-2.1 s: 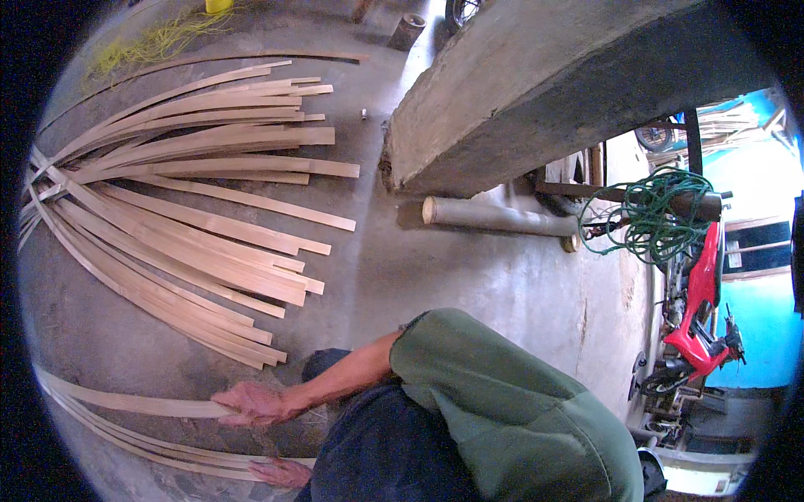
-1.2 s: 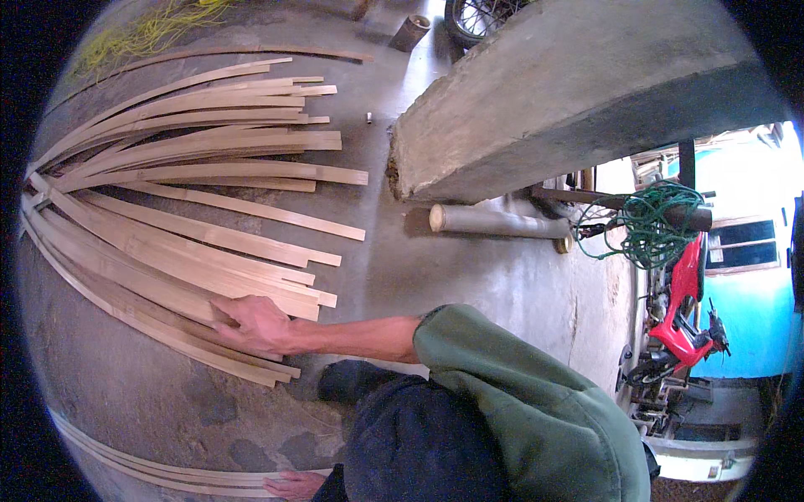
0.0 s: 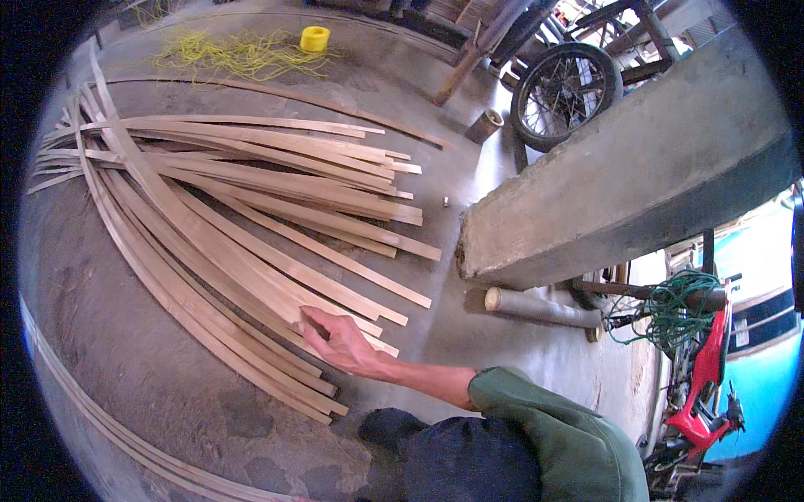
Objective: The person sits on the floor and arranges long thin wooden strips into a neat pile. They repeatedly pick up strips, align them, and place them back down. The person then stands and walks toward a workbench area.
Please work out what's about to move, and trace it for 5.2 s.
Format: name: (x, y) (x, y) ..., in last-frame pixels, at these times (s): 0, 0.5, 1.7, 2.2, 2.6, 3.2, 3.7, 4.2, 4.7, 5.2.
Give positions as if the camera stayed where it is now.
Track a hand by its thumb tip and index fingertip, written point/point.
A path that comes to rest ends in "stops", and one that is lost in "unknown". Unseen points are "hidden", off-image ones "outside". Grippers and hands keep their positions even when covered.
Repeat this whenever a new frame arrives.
long thin bamboo strip: (188, 226) (189, 225) (193, 185) (216, 164) hidden hidden hidden hidden hidden hidden
long thin bamboo strip: (129, 435) (129, 435) (129, 435) (129, 435) (129, 435) (149, 423) (137, 231) (189, 227) (202, 218) (202, 228)
long thin bamboo strip: (124, 442) (124, 442) (124, 442) (124, 442) (124, 442) (124, 442) (124, 442) (124, 442) (146, 447) (146, 447)
right hand: (303, 327)/(301, 311) (310, 322)/(306, 310) (314, 241)/(321, 215) (320, 196)/(326, 175) (281, 461)/(278, 454) (271, 461)/(273, 456) (269, 350)/(261, 317) (291, 307)/(291, 280) (313, 307)/(315, 281) (311, 313)/(311, 288)

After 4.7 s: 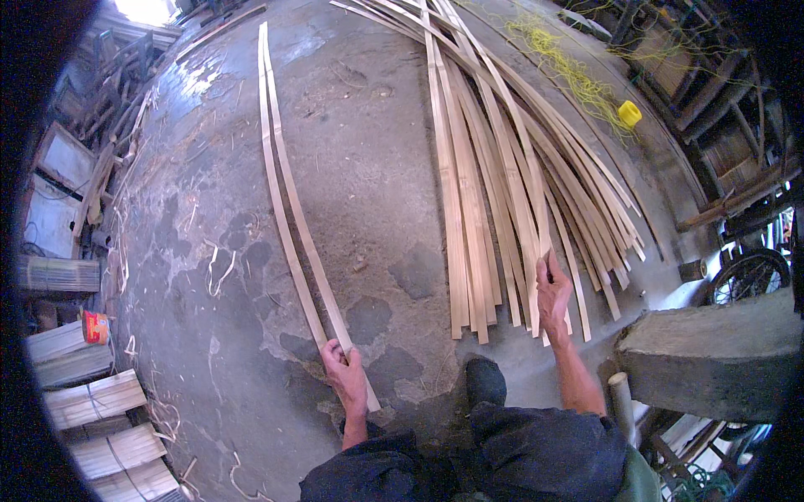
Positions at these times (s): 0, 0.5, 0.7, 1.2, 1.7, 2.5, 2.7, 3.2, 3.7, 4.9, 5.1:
long thin bamboo strip: (295, 207) (298, 206) (316, 212) (350, 180) (532, 131) (588, 131) hidden hidden hidden hidden hidden
long thin bamboo strip: (278, 210) (278, 210) (278, 210) (278, 210) (280, 211) (299, 201) (291, 201) (431, 119) (467, 142) hidden hidden
left hand: (352, 350)/(335, 340) (355, 347)/(344, 335) (373, 348)/(365, 337) (394, 343)/(384, 328) (334, 348)/(311, 334) (330, 334)/(334, 339) (337, 327)/(347, 335) (440, 289)/(435, 273) (373, 382)/(368, 371) (398, 436)/(394, 429) (400, 444)/(395, 438)
right hand: (539, 263)/(550, 254) (535, 265)/(544, 255) (536, 271)/(546, 258) (444, 315)/(447, 297) (574, 222)/(581, 207) (630, 184)/(637, 176) (547, 230)/(550, 220) (456, 301)/(468, 270) (477, 272)/(489, 252) (528, 430)/(499, 406) (513, 418)/(495, 397)

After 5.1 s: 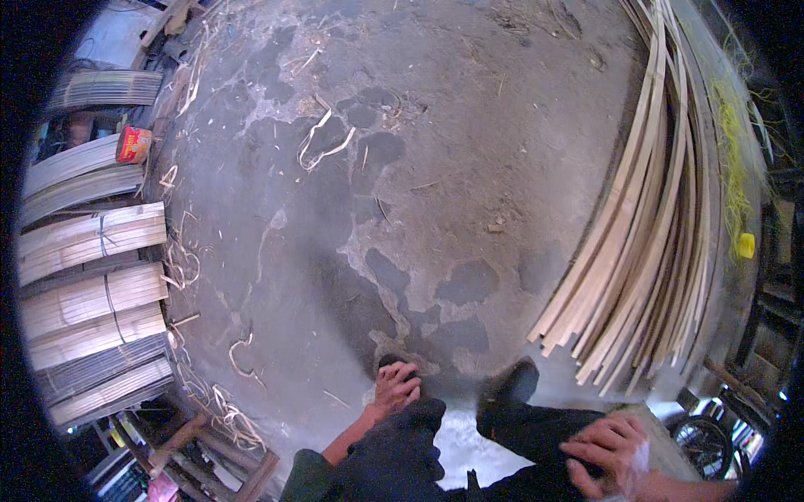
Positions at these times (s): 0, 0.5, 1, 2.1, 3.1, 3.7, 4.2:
left hand: (417, 389)/(416, 382) (468, 384)/(456, 369) outside outside outside outside outside
right hand: (566, 466)/(566, 446) outside/(519, 498) outside (630, 476)/(636, 470) outside outside outside

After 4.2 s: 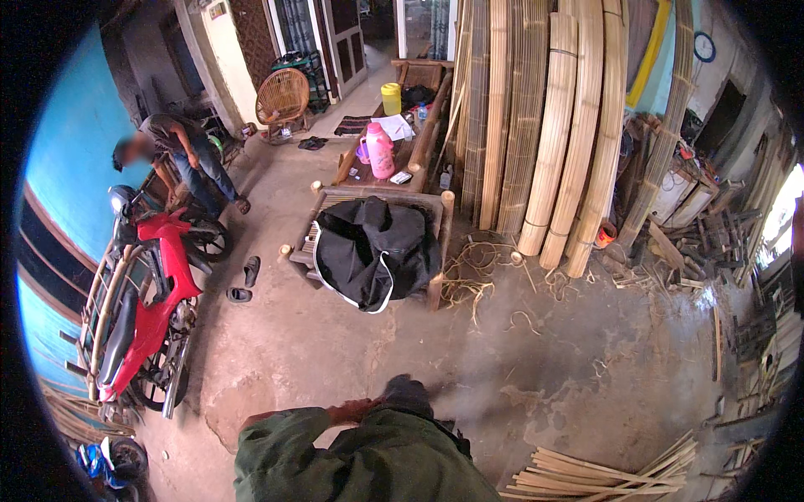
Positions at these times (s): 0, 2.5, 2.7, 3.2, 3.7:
left hand: (372, 418)/(378, 396) (230, 236)/(231, 238) (232, 221)/(233, 223) (242, 185)/(241, 187) (292, 119)/(293, 119)
right hand: (473, 451)/(472, 453) (319, 255)/(322, 258) (312, 192)/(314, 194) (303, 171)/(306, 174) (319, 178)/(325, 180)

